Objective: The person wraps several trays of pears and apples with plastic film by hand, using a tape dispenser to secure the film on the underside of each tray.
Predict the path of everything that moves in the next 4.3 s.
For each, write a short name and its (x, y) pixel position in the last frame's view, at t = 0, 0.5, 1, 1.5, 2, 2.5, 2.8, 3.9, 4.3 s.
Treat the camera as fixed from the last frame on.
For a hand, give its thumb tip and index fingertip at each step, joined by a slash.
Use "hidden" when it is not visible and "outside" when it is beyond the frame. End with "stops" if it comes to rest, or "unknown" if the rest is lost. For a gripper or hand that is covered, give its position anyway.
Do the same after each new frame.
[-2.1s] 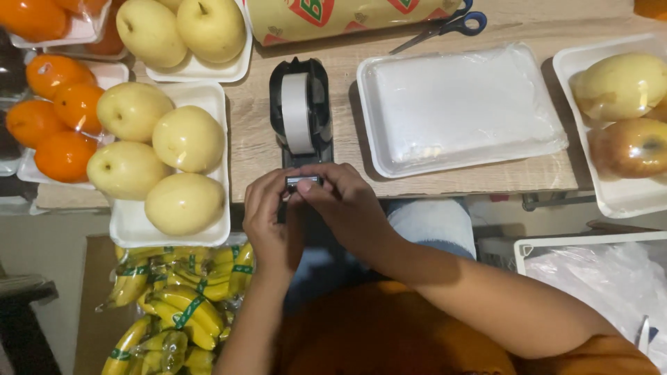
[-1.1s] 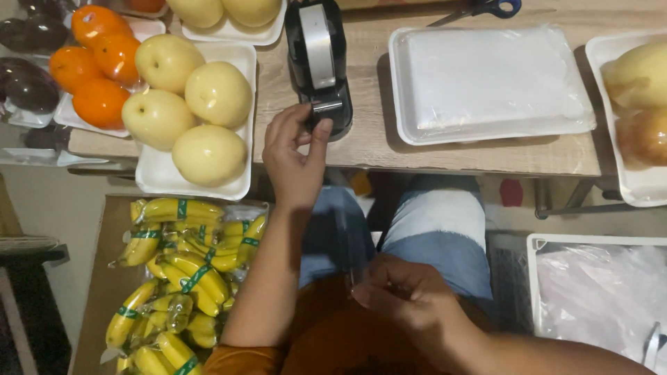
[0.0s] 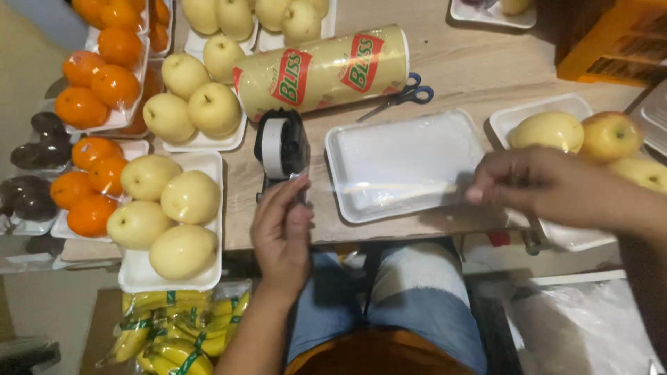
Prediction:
strip of clear tape: (388, 189) (399, 118) (393, 124) (403, 126) hidden hidden hidden hidden hidden
left hand: (299, 208)/(304, 181) (349, 153)/(347, 134) (366, 159)/(347, 134) (364, 163)/(348, 135) (362, 165)/(346, 137) (354, 162)/(345, 143) (307, 138)/(287, 132) (345, 200)/(338, 172) (349, 206)/(346, 185)
right hand: (474, 199)/(477, 213) (449, 110)/(484, 111) (440, 121)/(476, 114) (462, 124)/(491, 124) (395, 133)/(388, 86) (364, 192)/(350, 138) (363, 198)/(349, 142) (448, 115)/(453, 128) (464, 145)/(461, 117)

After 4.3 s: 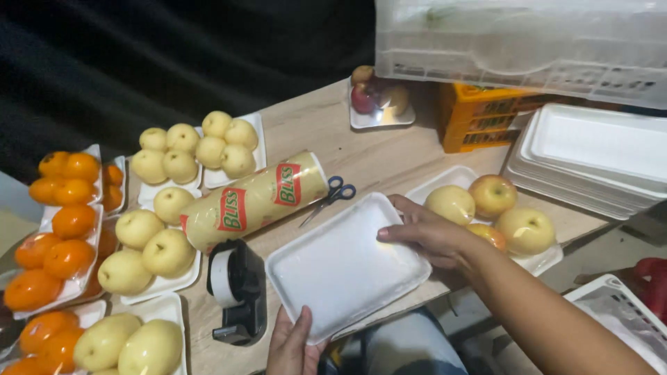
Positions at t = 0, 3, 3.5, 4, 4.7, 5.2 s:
wrapped white tray of four small red apples: (348, 266) (309, 126) stops
wrapped white tray of four large apples: (380, 99) (380, 99) (373, 95) (380, 100) (404, 156) (380, 219)
right hand: (378, 237)/(373, 211) (384, 110)/(412, 103) (368, 83)/(385, 90) (379, 87)/(383, 102) (417, 139)/(409, 154) (407, 258)/(398, 202)

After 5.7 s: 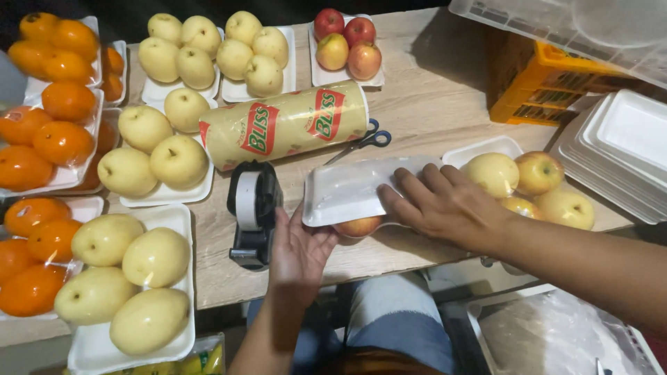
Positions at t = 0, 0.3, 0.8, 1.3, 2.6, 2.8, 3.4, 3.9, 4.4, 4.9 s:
wrapped white tray of four large apples: (375, 193) (383, 207) (394, 204) stops
black tape dispenser: (254, 214) (254, 214) (256, 212) (253, 213) (240, 204) (241, 205) (244, 206) (245, 202) (250, 209) (250, 209)
strip of clear tape: hidden hidden hidden hidden (318, 329) (318, 329) (311, 328) (312, 315) (406, 268) (409, 243)
left hand: (278, 209)/(313, 193) (327, 311)/(319, 276) (270, 269)/(265, 257) (275, 273)/(262, 267) (255, 260)/(286, 247) (242, 266)/(279, 250) (253, 257)/(279, 253) (269, 252)/(273, 256) (353, 308)/(338, 266) (369, 298)/(349, 261)
right hand: (395, 209)/(389, 186) (414, 228)/(403, 227) (322, 281)/(312, 269) (264, 251)/(266, 263) outside outside outside (353, 370)/outside (483, 265)/(482, 271) (472, 218)/(474, 222)

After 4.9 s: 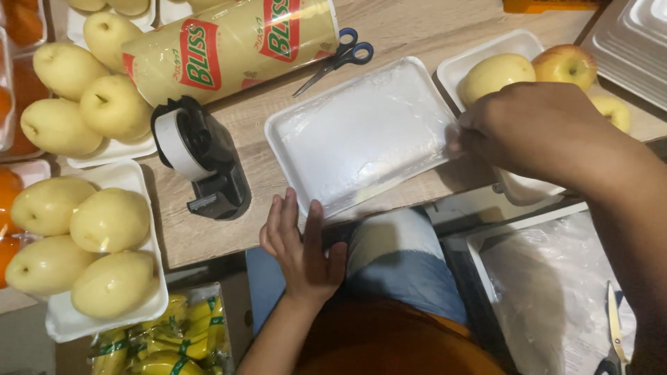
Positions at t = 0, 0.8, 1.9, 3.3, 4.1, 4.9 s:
strip of clear tape: hidden hidden hidden hidden (237, 255) (269, 275)
left hand: (340, 244)/(317, 205) (338, 236)/(310, 199) (370, 283)/(351, 222) (219, 202)/(205, 192) (214, 202)/(202, 192) (225, 203)/(233, 204)
right hand: (459, 143)/(464, 147) (483, 112)/(488, 106) (355, 220)/(338, 185) (220, 185)/(218, 188) (261, 302)/(264, 314) (308, 337)/(307, 344)

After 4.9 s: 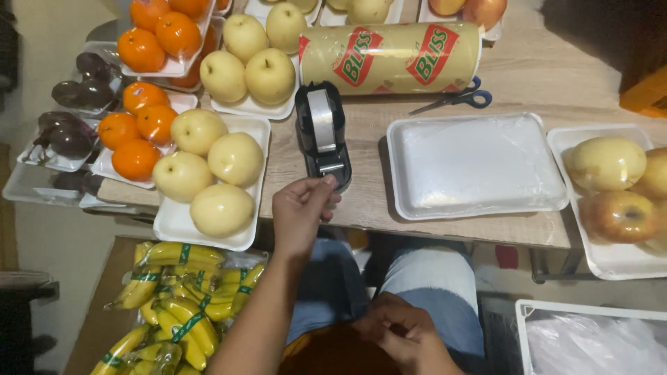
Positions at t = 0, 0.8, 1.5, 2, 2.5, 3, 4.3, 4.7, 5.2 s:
wrapped white tray of four large apples: (476, 166) (476, 166) (476, 166) (476, 166) (476, 166) (476, 166) (456, 176) (459, 180) (581, 138)
strip of clear tape: (347, 255) (442, 206) (459, 125) (453, 127) hidden hidden hidden hidden hidden
left hand: (332, 181)/(334, 185) (355, 202)/(362, 181) (426, 174)/(405, 136) (429, 162)/(405, 128) (427, 165)/(407, 127) (424, 169)/(402, 129) (454, 189)/(425, 139) (405, 206)/(389, 169) (448, 176)/(421, 122)
right hand: (367, 322)/(359, 330) (530, 225)/(538, 248) (509, 122)/(551, 129) (503, 128)/(561, 141) (545, 121)/(536, 108) (444, 181)/(437, 132) (485, 148)/(490, 115) (507, 127)/(498, 139) (643, 150)/outside

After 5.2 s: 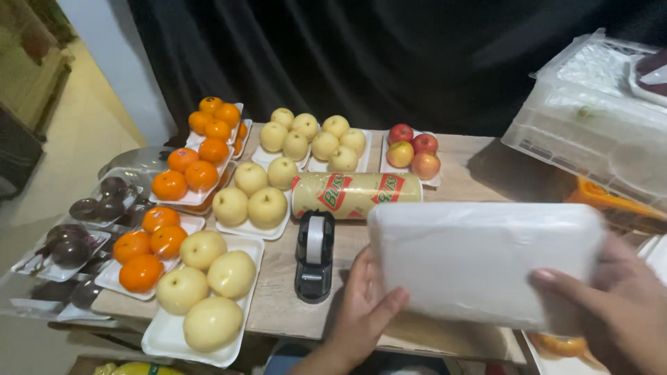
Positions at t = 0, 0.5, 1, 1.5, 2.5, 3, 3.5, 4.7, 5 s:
wrapped white tray of four large apples: (486, 266) (454, 311) (423, 323) (486, 278) (472, 166) (489, 170) stops
wrapped white tray of mixed pears and apples: (563, 349) (563, 349) (563, 349) (563, 349) (563, 349) (563, 349) (563, 349) (455, 160) (422, 138)
left hand: (402, 292)/(381, 248) (361, 260)/(436, 258) (350, 271)/(404, 268) (364, 305)/(397, 299) unknown
right hand: (525, 275)/(533, 237) outside (511, 347)/(459, 315) (548, 290)/(514, 279) (480, 155)/(484, 156) (507, 225)/(503, 204) outside/(637, 353) (489, 158)/(486, 157) (439, 128)/(433, 135)

